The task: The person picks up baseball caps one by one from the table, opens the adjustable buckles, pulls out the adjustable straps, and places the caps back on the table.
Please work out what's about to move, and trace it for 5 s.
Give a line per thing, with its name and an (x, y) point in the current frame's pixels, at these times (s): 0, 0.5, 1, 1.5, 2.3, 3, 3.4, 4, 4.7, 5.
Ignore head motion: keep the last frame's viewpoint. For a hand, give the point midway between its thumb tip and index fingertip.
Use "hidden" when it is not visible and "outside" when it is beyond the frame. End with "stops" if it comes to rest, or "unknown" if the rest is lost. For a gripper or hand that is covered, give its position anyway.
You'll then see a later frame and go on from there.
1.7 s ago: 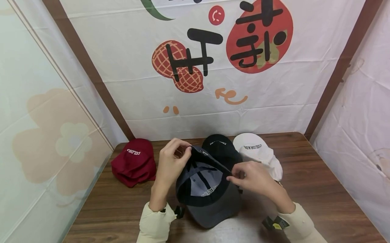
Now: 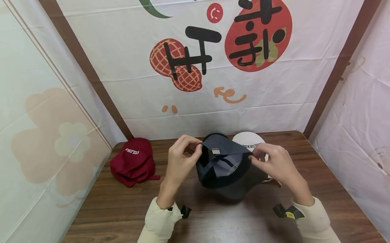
navy blue baseball cap: (228, 166) (232, 155) (233, 147) (234, 138) (236, 127) (234, 127) (233, 128) (234, 140) (235, 147) (235, 147)
left hand: (193, 144) (197, 141) (200, 137) (205, 133) (215, 132) (223, 139) (227, 141) (230, 153) (231, 163) (230, 165)
right hand: (244, 158) (249, 147) (251, 140) (253, 133) (256, 128) (249, 132) (246, 133) (247, 139) (247, 142) (246, 143)

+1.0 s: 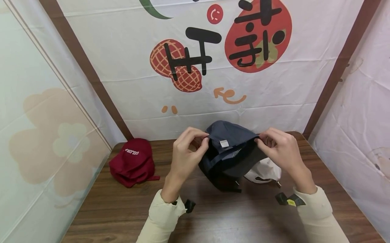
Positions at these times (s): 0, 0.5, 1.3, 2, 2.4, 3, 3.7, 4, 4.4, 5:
navy blue baseball cap: (233, 148) (234, 138) (235, 128) (234, 127) (233, 129) (234, 140) (234, 147) (234, 148) (234, 148) (235, 151)
left hand: (200, 138) (205, 133) (215, 133) (223, 139) (227, 142) (230, 154) (231, 164) (230, 165) (230, 166) (231, 168)
right hand: (251, 141) (252, 134) (256, 129) (248, 133) (246, 134) (247, 139) (246, 142) stops

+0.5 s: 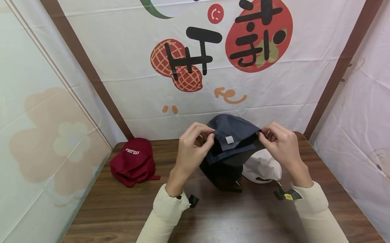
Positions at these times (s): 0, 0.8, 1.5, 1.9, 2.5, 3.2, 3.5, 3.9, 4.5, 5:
navy blue baseball cap: (235, 138) (236, 127) (234, 127) (234, 129) (234, 140) (235, 147) (235, 148) (235, 148) stops
left hand: (206, 133) (216, 132) (224, 139) (227, 142) (230, 154) (231, 164) (231, 165) (230, 166) (231, 168) (226, 165)
right hand: (253, 134) (257, 129) (249, 133) (247, 134) (248, 139) (247, 142) (246, 143) (247, 144) (248, 145) (244, 143)

